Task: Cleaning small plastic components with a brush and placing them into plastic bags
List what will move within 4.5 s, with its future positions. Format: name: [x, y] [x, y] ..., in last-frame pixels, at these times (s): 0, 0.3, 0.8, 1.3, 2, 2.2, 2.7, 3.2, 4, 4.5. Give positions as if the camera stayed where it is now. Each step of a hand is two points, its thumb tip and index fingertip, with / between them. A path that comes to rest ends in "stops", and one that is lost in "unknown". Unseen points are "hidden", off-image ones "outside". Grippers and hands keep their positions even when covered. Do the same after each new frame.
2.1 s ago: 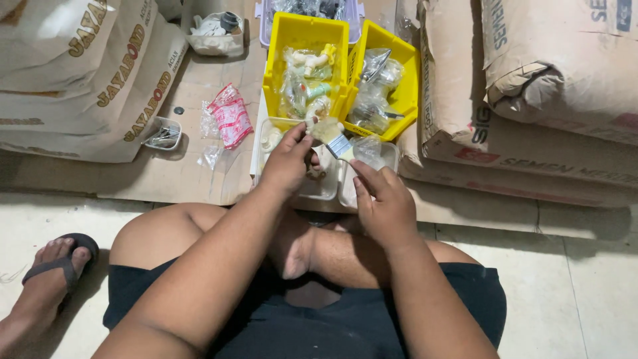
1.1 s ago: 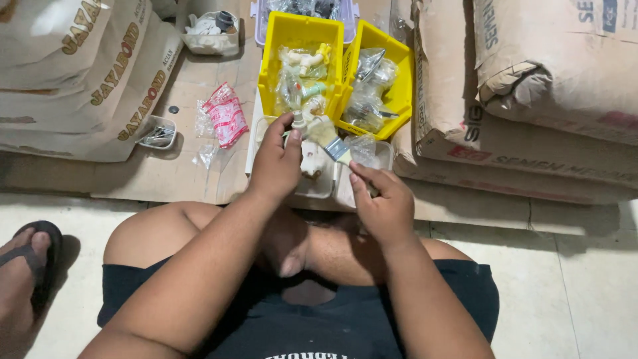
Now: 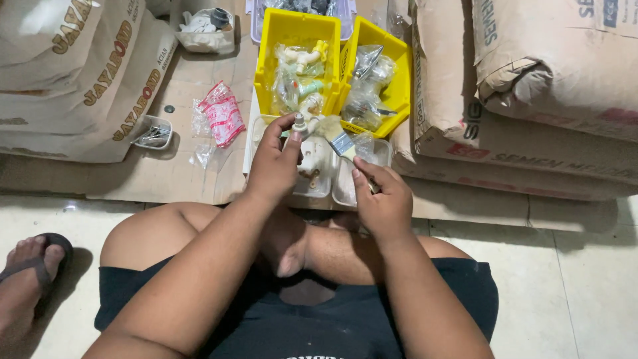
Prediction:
small paintbrush with cream handle: [344, 147] [352, 142] [328, 155] [352, 143] [352, 147] [347, 148] [350, 147] [348, 146] [343, 148] [341, 148]
white plastic faucet with tan nozzle: [302, 128] [304, 128] [301, 132] [301, 142] [292, 131] [295, 134] [294, 134] [291, 136] [295, 134] [290, 137]
left hand: [289, 133]/[293, 117] [289, 134]/[297, 115] [288, 136]/[296, 114] [309, 144]/[299, 123] [288, 127]/[282, 123] [291, 130]/[285, 129] [284, 124]/[287, 132] [281, 126]/[286, 135] [291, 129]/[288, 126] [303, 137]/[280, 131]
right hand: [354, 171]/[354, 158] [363, 168]/[362, 154] [345, 181]/[344, 169] [362, 167]/[364, 154] [366, 173]/[367, 162] [363, 174]/[363, 163] [364, 174]/[365, 163] [363, 171]/[362, 154] [361, 168]/[355, 152] [360, 168]/[353, 160]

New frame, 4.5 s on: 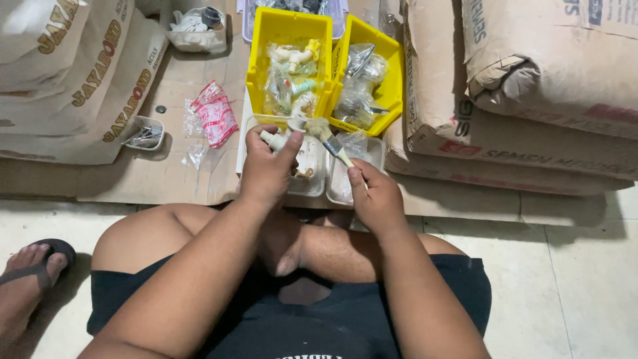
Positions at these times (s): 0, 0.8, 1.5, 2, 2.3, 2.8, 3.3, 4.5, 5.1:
small paintbrush with cream handle: [334, 148] [340, 149] [345, 144] [336, 155] [338, 155] [345, 151] [346, 154] [330, 159] [341, 155]
white plastic faucet with tan nozzle: [283, 138] [288, 140] [295, 135] [291, 141] [294, 138] [308, 142] [306, 146] [296, 147] [298, 149]
left hand: [296, 137]/[273, 131] [297, 142]/[284, 126] [287, 139]/[278, 117] [302, 147]/[282, 128] [299, 142]/[295, 133] [305, 145]/[309, 135] [311, 150]/[311, 143] [294, 148]/[300, 153] [312, 149]/[300, 155]
right hand: [353, 168]/[346, 160] [356, 169]/[353, 175] [360, 166]/[358, 175] [351, 167]/[343, 169] [352, 162]/[348, 171] [356, 166]/[353, 168] [357, 168]/[350, 167] [346, 170]/[337, 174] [348, 168]/[348, 172]

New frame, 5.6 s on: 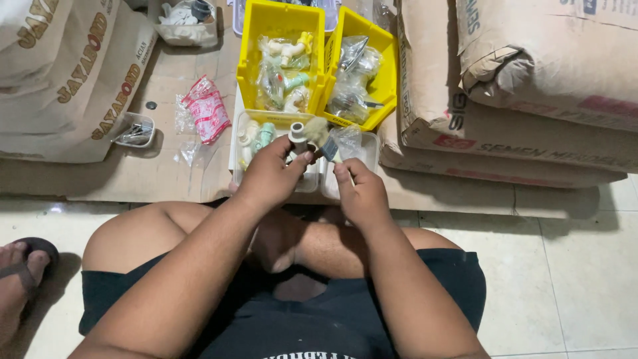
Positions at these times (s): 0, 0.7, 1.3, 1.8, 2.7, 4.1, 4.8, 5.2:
white plastic faucet with tan nozzle: [298, 144] [294, 142] [293, 144] [293, 155] [298, 153] [290, 157] [292, 154] [290, 150]
left hand: [308, 152]/[307, 144] [302, 151]/[300, 132] [303, 148]/[300, 138] [311, 166]/[298, 151] [313, 154]/[299, 147] [290, 161]/[288, 145] [289, 164]/[290, 141] [283, 161]/[282, 134]

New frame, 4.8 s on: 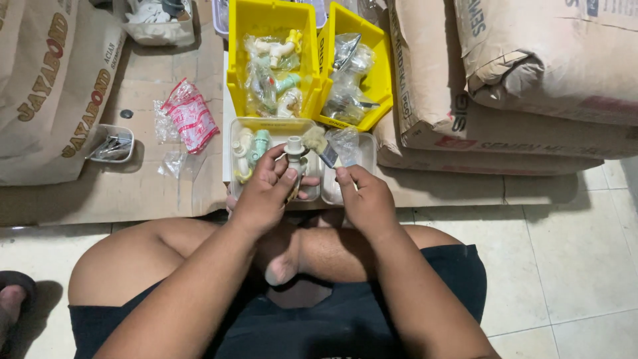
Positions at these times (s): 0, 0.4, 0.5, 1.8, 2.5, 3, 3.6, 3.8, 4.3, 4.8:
small paintbrush with cream handle: [330, 156] [331, 159] [326, 163] [333, 154] [336, 151] [328, 160] [330, 173] [326, 171] [328, 175] [331, 168]
white plastic faucet with tan nozzle: [294, 162] [291, 156] [291, 158] [298, 160] [300, 150] [292, 157] [290, 161] [291, 162] [290, 162] [282, 154]
left hand: [293, 173]/[291, 147] [285, 169]/[282, 140] [286, 168]/[279, 136] [285, 146]/[289, 133] [312, 158]/[295, 128] [289, 155]/[291, 139] [311, 184]/[286, 133] [306, 178]/[287, 137] [310, 176]/[294, 141] [279, 152]/[282, 143]
right hand: [341, 168]/[337, 179] [343, 168]/[337, 180] [339, 170]/[333, 180] [344, 166]/[337, 174] [349, 164]/[342, 171] [334, 171]/[335, 172] [327, 181]/[328, 171] [328, 181]/[331, 183] [328, 183]/[330, 181] [333, 181]/[336, 182]

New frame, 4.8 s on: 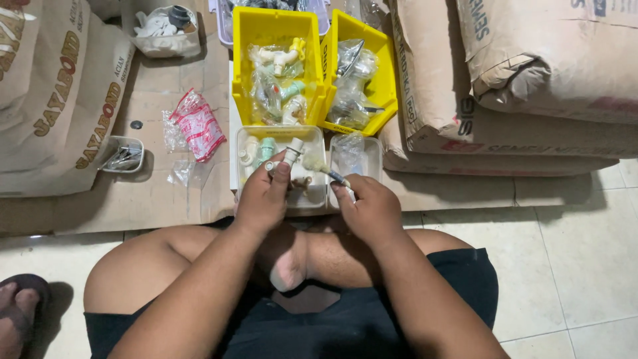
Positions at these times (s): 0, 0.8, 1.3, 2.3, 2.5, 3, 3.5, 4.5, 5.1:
small paintbrush with cream handle: [335, 176] [334, 174] [330, 172] [343, 162] [335, 171] [343, 166] [334, 180] [370, 147] [370, 166]
white plastic faucet with tan nozzle: [286, 163] [288, 160] [281, 168] [277, 153] [277, 152] [279, 162] [294, 178] [293, 180] [297, 184]
left hand: [283, 161]/[286, 152] [285, 162]/[286, 148] [259, 154]/[280, 152] [273, 165]/[258, 161] [284, 163]/[256, 147] [285, 167]/[260, 149] [289, 166]/[289, 146] [298, 175]/[284, 147] [298, 176]/[286, 148]
right hand: [337, 188]/[341, 189] [336, 181]/[335, 164] [335, 188]/[338, 163] [344, 176]/[351, 163] [337, 183]/[344, 171] [344, 179]/[353, 170] [333, 192]/[344, 180] [381, 173]/[377, 151] [381, 188]/[376, 175]

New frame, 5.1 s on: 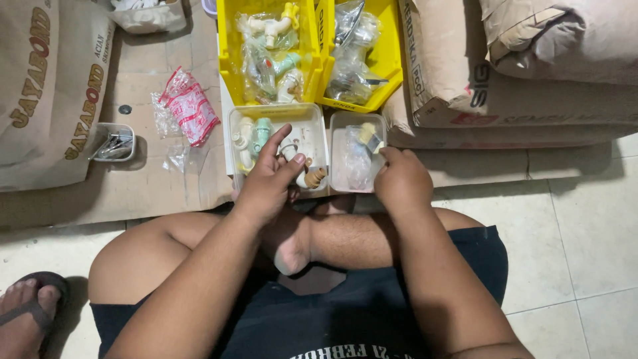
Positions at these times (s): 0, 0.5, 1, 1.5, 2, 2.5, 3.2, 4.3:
small paintbrush with cream handle: [375, 144] [363, 146] [368, 163] stops
white plastic faucet with tan nozzle: [298, 168] [301, 169] [300, 171] [291, 184] [296, 186] [298, 189] [291, 177] [280, 180]
small clear plastic bag: [354, 152] [354, 152] [346, 155] [352, 120] [343, 153] [358, 191] [391, 156] [369, 146]
left hand: [298, 160]/[285, 129] [301, 164]/[290, 134] [296, 165]/[278, 133] [302, 164]/[296, 163] [318, 177]/[311, 171] [309, 195]/[308, 177] [322, 161]/[306, 143] [305, 165]/[289, 159]
right hand: [387, 168]/[382, 153] [348, 168]/[361, 163] [363, 165]/[363, 166] [380, 158]/[382, 159] [357, 180]/[372, 140] [390, 172]/[397, 167] [408, 155]/[398, 147] [414, 138]/[417, 134]

